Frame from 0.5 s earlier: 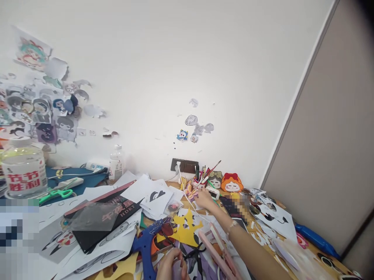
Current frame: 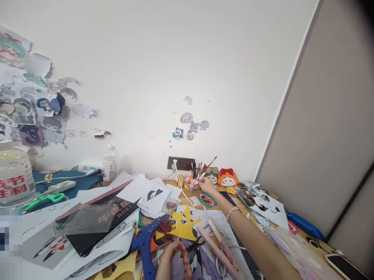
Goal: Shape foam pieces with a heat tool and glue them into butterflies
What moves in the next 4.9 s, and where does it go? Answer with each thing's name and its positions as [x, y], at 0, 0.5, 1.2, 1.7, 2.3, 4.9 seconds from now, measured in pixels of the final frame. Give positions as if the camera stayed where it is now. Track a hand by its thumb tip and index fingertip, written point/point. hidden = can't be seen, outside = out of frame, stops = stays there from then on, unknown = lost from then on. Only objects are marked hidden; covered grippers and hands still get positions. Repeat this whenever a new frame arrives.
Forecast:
pink and purple foam butterfly: [192, 182] [207, 262] [206, 268] [204, 271] [207, 264] [169, 182]
right hand: [196, 181]/[197, 180] [215, 233]/[215, 239] [214, 253]/[208, 263] [215, 261]/[209, 270] [218, 253]/[205, 272] [159, 225]/[180, 225]

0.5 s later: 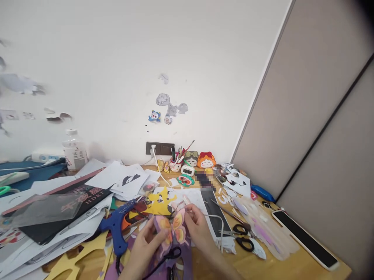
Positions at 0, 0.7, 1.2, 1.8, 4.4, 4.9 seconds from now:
pink and purple foam butterfly: [171, 229] [170, 234] [169, 237] [172, 231] [147, 167] [147, 167]
right hand: [183, 206]/[183, 211] [177, 222]/[174, 230] [178, 227]/[173, 235] [181, 220]/[170, 237] [116, 205]/[142, 202] unknown

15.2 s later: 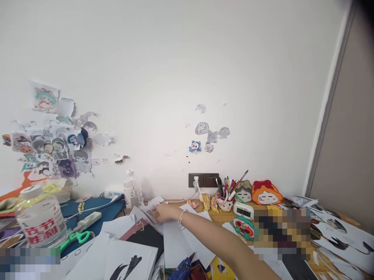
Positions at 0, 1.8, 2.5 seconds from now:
white paper sheet: [149, 209] [154, 215] [157, 235]
right hand: [157, 222]/[151, 213] [185, 205]/[172, 199] outside

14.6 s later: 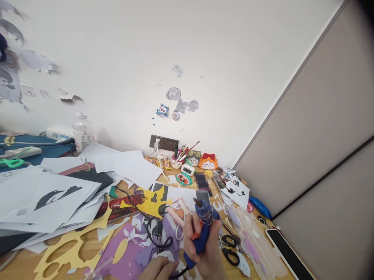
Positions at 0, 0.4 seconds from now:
blue hot glue gun: [203, 220] [238, 215]
right hand: [216, 219]/[195, 232] [254, 222]/[227, 223]

